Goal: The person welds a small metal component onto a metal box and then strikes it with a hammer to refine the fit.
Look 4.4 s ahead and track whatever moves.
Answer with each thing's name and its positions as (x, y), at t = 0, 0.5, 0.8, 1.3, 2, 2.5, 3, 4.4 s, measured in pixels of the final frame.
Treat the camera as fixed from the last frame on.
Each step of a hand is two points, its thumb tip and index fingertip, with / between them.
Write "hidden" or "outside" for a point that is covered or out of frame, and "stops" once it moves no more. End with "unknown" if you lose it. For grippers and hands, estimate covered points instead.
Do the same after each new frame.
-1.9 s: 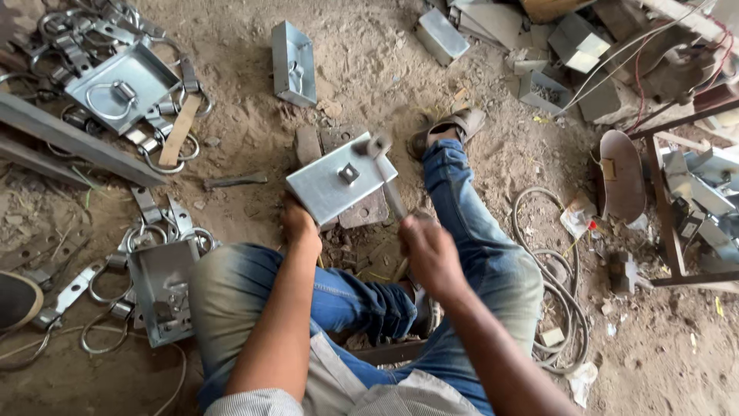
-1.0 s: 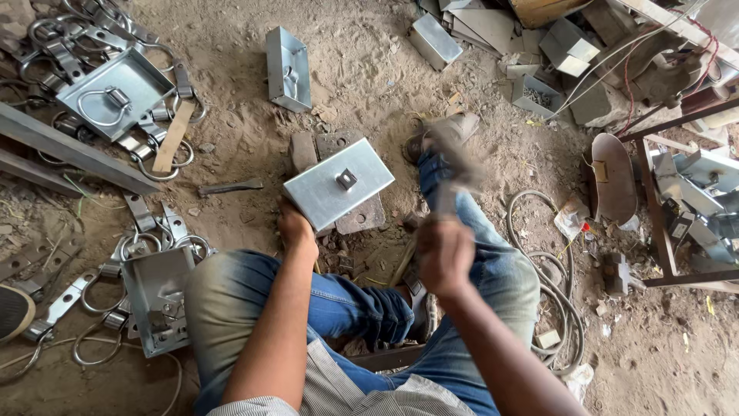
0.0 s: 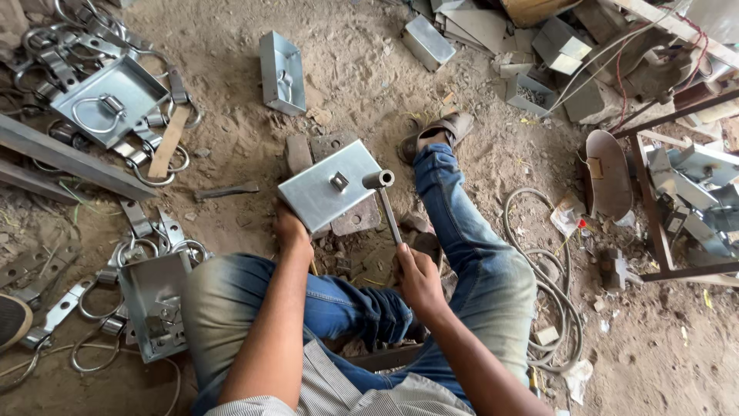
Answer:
shiny metal box with latch lug: (333, 186) (332, 187) (337, 188) (341, 185) (353, 191) (362, 193) (382, 193) (382, 200)
small steel hammer: (389, 216) (399, 248) (386, 258) stops
right hand: (404, 247)/(400, 274) (396, 263)/(393, 272) (384, 270)/(387, 277) (377, 273)/(385, 269) (359, 283)/(359, 274) (339, 306)/(337, 293) (325, 318)/(322, 297) (524, 408)/(540, 412)

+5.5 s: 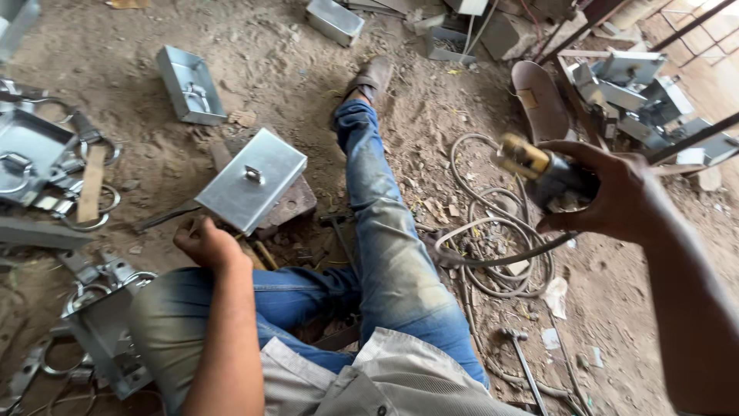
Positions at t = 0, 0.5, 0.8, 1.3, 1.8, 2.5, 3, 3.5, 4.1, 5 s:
yellow and black welding electrode holder: (554, 173) (473, 234) (440, 250) (389, 273) (377, 258) (365, 205) (350, 244) (345, 251) stops
left hand: (202, 218)/(192, 221) (325, 224)/(324, 225) (374, 281)/(367, 280) (386, 299)/(377, 298) (385, 282)/(377, 290) (390, 254)/(373, 250) (316, 230)/(295, 213) (311, 230)/(307, 228) (306, 230)/(302, 228) (310, 235)/(307, 229)
right hand: (538, 224)/(550, 154) (467, 258)/(486, 239) (450, 235)/(457, 227) (456, 231)/(463, 228) (478, 251)/(482, 251) (389, 247)/(377, 204) (354, 280)/(341, 252) (347, 274)/(344, 267) stops

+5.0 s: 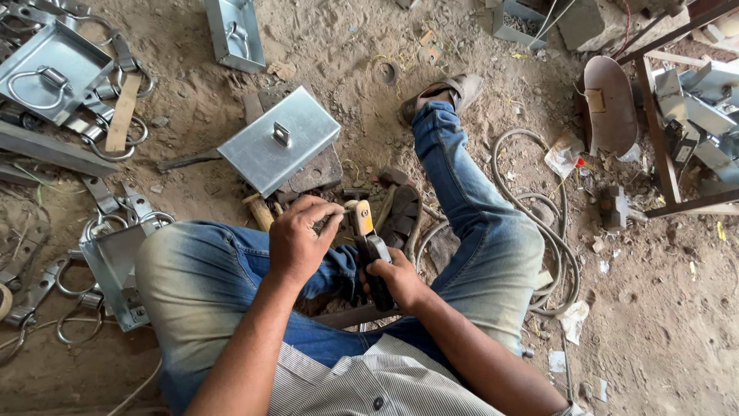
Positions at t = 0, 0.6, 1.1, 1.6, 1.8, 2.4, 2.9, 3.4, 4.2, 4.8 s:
shiny metal box with latch lug: (279, 140) (279, 140) (279, 140) (279, 140) (279, 140) (277, 141) (281, 145) (282, 141) (279, 110) (277, 109)
yellow and black welding electrode holder: (371, 247) (370, 247) (373, 248) (372, 248) (371, 247) (387, 231) (396, 222) (391, 223) (360, 163) (345, 158)
left hand: (339, 217)/(337, 209) (339, 215)/(336, 210) (343, 216)/(339, 209) (346, 220)/(345, 212) (347, 221)/(344, 212) (208, 153)/(237, 155) (232, 159)/(246, 157) (220, 154)/(250, 147) (264, 68)/(266, 96) (268, 70)/(270, 102)
right hand: (370, 266)/(362, 261) (370, 268)/(361, 261) (371, 267)/(364, 264) (370, 267)/(362, 262) (370, 266)/(361, 258) (405, 231)/(372, 235) (417, 223)/(381, 217) (411, 227)/(377, 218) (344, 185)/(366, 153) (327, 179)/(351, 147)

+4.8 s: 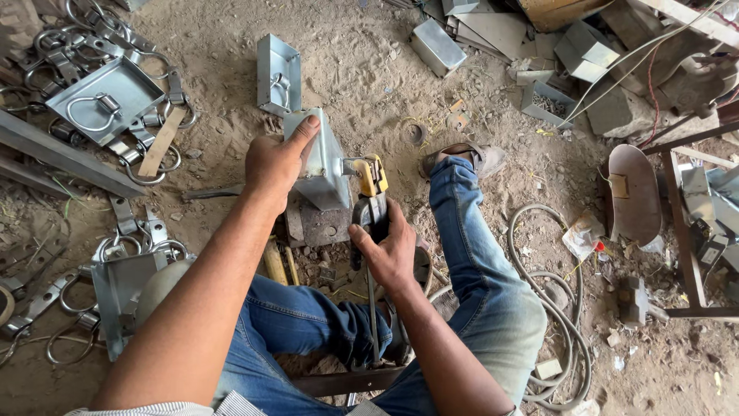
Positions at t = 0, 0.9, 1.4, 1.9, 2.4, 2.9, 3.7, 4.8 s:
left hand: (313, 123)/(309, 150) (308, 118)/(298, 148) (308, 120)/(298, 147) (311, 118)/(300, 157) (312, 119)/(301, 156) (309, 119)/(294, 146) (308, 119)/(295, 142) (312, 122)/(300, 156)
right hand: (352, 228)/(379, 199) (353, 230)/(375, 201) (357, 227)/(380, 199) (354, 225)/(377, 197) (349, 226)/(364, 209) (353, 230)/(368, 205) (362, 231)/(376, 210) (354, 232)/(370, 219)

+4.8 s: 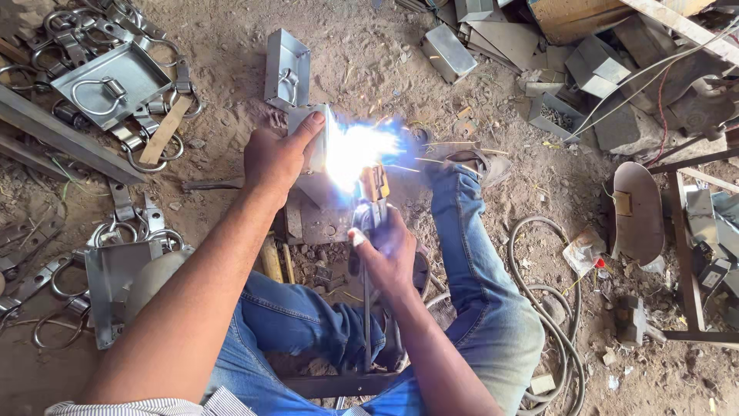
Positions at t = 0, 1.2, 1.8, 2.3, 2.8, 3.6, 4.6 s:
shiny metal box with latch lug: (320, 157) (297, 191) (301, 195) (306, 199) stops
yellow and black welding electrode holder: (372, 214) (376, 225) (316, 227) (299, 233) (320, 227) (304, 236) (307, 234)
left hand: (320, 119)/(306, 153) (237, 190)/(256, 195) (259, 207)/(268, 210) (261, 212)/(271, 215) stops
right hand: (355, 232)/(373, 220) (361, 243)/(368, 230) (297, 242)/(307, 236) (273, 247)/(294, 241) (297, 246)/(311, 235) (279, 252)/(299, 244) (285, 253)/(303, 244)

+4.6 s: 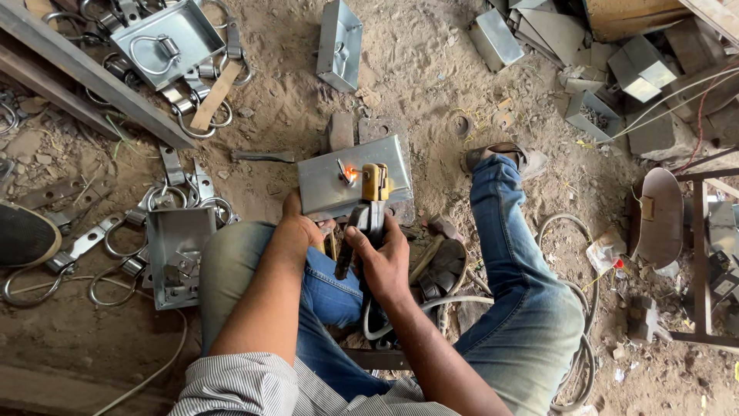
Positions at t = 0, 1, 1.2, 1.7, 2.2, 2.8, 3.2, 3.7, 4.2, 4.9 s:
yellow and black welding electrode holder: (369, 214) (366, 218) (366, 221) (383, 216) (368, 219) (381, 217) (437, 207) (462, 233) (454, 231) (447, 234)
left hand: (309, 185)/(318, 194) (298, 189)/(323, 199) (299, 189)/(320, 199) (304, 187)/(317, 193) (305, 187)/(315, 194) (305, 186)/(314, 195) (305, 177)/(314, 184) (295, 159)/(324, 171) (325, 162)/(329, 168) (327, 162)/(325, 170)
right hand: (350, 231)/(362, 223) (347, 233)/(356, 221) (346, 235)/(351, 241) (362, 233)/(372, 217) (348, 236)/(359, 231) (359, 230)/(370, 219) (417, 226)/(425, 216) (446, 244)/(448, 235) (437, 241)/(441, 235) (429, 246)/(436, 240)

